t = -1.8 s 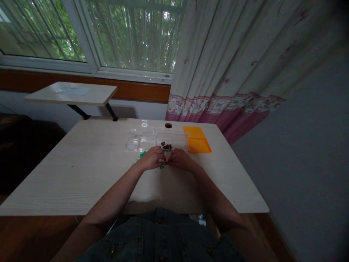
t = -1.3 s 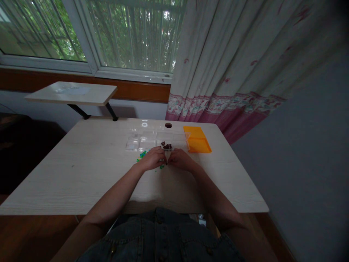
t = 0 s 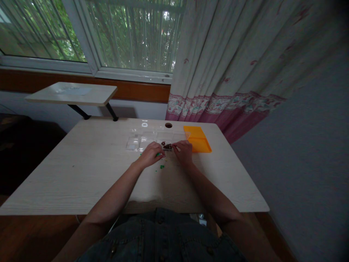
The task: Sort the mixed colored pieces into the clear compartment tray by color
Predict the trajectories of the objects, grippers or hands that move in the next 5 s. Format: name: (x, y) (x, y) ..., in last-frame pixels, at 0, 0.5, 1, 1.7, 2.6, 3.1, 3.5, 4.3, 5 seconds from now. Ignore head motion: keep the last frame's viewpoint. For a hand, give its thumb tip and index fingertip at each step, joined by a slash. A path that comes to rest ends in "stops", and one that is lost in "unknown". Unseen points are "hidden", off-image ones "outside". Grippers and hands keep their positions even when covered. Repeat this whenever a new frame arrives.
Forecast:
pile of small green and blue pieces: (157, 155) (157, 155) (157, 155) (146, 154) stops
small green piece: hidden hidden hidden hidden hidden (151, 157) (143, 151) (142, 143) hidden
left hand: (165, 155)/(164, 155) (158, 142)/(158, 142) (150, 141)/(152, 139) (145, 163)/(149, 154) (153, 164)/(156, 156) (150, 159)/(151, 158) (143, 152)/(143, 152) (140, 144)/(140, 143) (147, 152)/(151, 148)
right hand: (172, 145)/(172, 146) (173, 146)/(172, 146) (171, 148)/(170, 148) (162, 158)/(158, 153) (159, 158)/(158, 158) (156, 160)/(155, 158) (157, 161)/(156, 160) (159, 161)/(159, 159) (159, 159)/(159, 158)

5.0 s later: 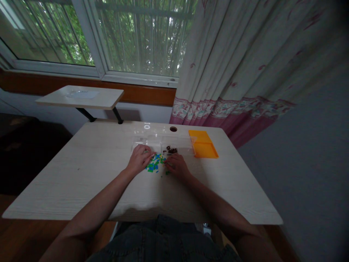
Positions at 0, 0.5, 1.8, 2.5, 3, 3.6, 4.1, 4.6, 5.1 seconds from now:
small green piece: hidden (160, 160) (151, 152) (151, 151) (147, 148) hidden hidden hidden hidden
small green piece: hidden hidden hidden hidden hidden hidden (163, 158) (161, 158) (149, 150)
left hand: (153, 156)/(156, 153) (159, 165)/(162, 161) (150, 153)/(150, 151) (150, 154)/(150, 151) (145, 148)/(145, 147) (148, 152)/(152, 148) (160, 164)/(163, 159) (158, 162)/(161, 158) (148, 152)/(149, 150)

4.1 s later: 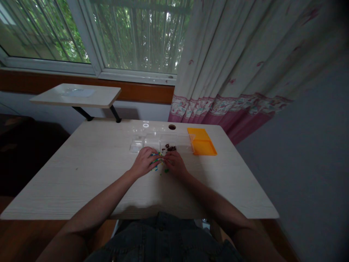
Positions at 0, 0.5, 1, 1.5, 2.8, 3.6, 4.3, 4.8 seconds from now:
small green piece: (162, 156) (160, 157) (148, 149) (148, 149) hidden hidden hidden hidden
small green piece: hidden hidden hidden hidden (164, 160) (162, 160) (153, 153) (146, 147)
left hand: (159, 162)/(162, 157) (157, 160)/(160, 157) (147, 150)/(148, 148) (147, 149)/(147, 148) (147, 150)/(150, 147) (160, 164)/(161, 161) (152, 154)/(152, 153) (145, 148)/(146, 147)
right hand: (163, 160)/(161, 159) (164, 158)/(161, 159) (165, 168)/(164, 164) (168, 172)/(166, 169) (165, 161)/(166, 161) (162, 161)/(163, 164) (164, 168)/(163, 165) (163, 169)/(163, 168)

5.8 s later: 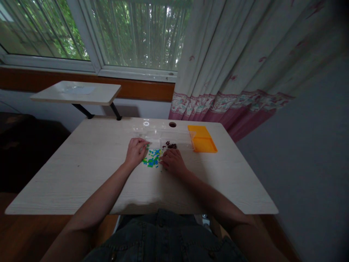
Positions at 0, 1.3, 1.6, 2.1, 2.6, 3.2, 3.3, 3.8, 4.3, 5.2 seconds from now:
small green piece: hidden (161, 155) (152, 150) (150, 148) (149, 147) (147, 143) hidden hidden hidden hidden
small green piece: hidden hidden hidden hidden hidden (162, 153) (162, 152) (160, 154) (152, 150) (147, 144)
left hand: (145, 147)/(149, 143) (159, 159)/(160, 157) (153, 151)/(151, 150) (150, 149)/(149, 148) (149, 147)/(148, 147) (145, 146)/(148, 141) (146, 148)/(150, 143) (158, 158)/(161, 154) (152, 152)/(153, 150) (146, 145)/(145, 145)
right hand: (160, 163)/(160, 159) (162, 157)/(161, 157) (162, 158)/(161, 157) (159, 159)/(157, 159) (163, 155)/(162, 155) (163, 155)/(162, 152) (163, 155)/(162, 152) (162, 156)/(161, 154) (161, 159)/(161, 158) (161, 158)/(160, 158)

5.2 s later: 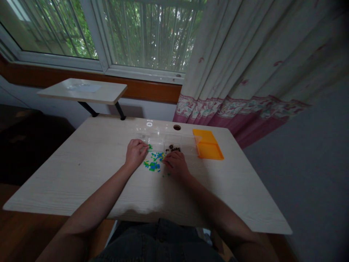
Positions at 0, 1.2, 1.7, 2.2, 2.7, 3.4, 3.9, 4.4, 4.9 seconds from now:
small green piece: hidden hidden hidden hidden hidden (167, 155) (164, 155) (162, 155) (155, 151)
left hand: (148, 147)/(148, 147) (155, 154)/(156, 152) (153, 151)/(154, 149) (153, 151)/(153, 149) (151, 150)/(151, 149) (148, 147)/(149, 146) (159, 158)/(162, 154) (159, 159)/(161, 157) (155, 153)/(155, 152)
right hand: (163, 161)/(163, 162) (161, 164)/(160, 162) (154, 169)/(154, 162) (165, 162)/(163, 159) (166, 160)/(165, 159) (168, 157)/(166, 156) (165, 158)/(163, 156) (165, 159)/(162, 157) (166, 158)/(165, 153)

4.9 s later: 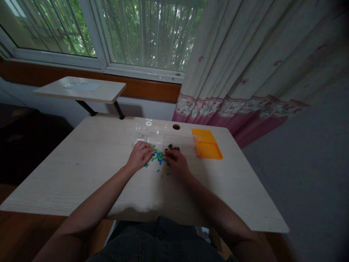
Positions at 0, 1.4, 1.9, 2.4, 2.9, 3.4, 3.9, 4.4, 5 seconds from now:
small green piece: (154, 151) (147, 145) hidden hidden hidden hidden hidden hidden hidden
small green piece: hidden (166, 155) (164, 155) (153, 150) (152, 148) (152, 149) (147, 144) hidden hidden
left hand: (154, 153)/(154, 151) (145, 146)/(146, 143) (161, 161)/(162, 157) (153, 152)/(154, 149) (151, 150)/(152, 148) (151, 150)/(152, 148) (146, 145)/(145, 145) (145, 145)/(145, 144) (156, 157)/(160, 152)

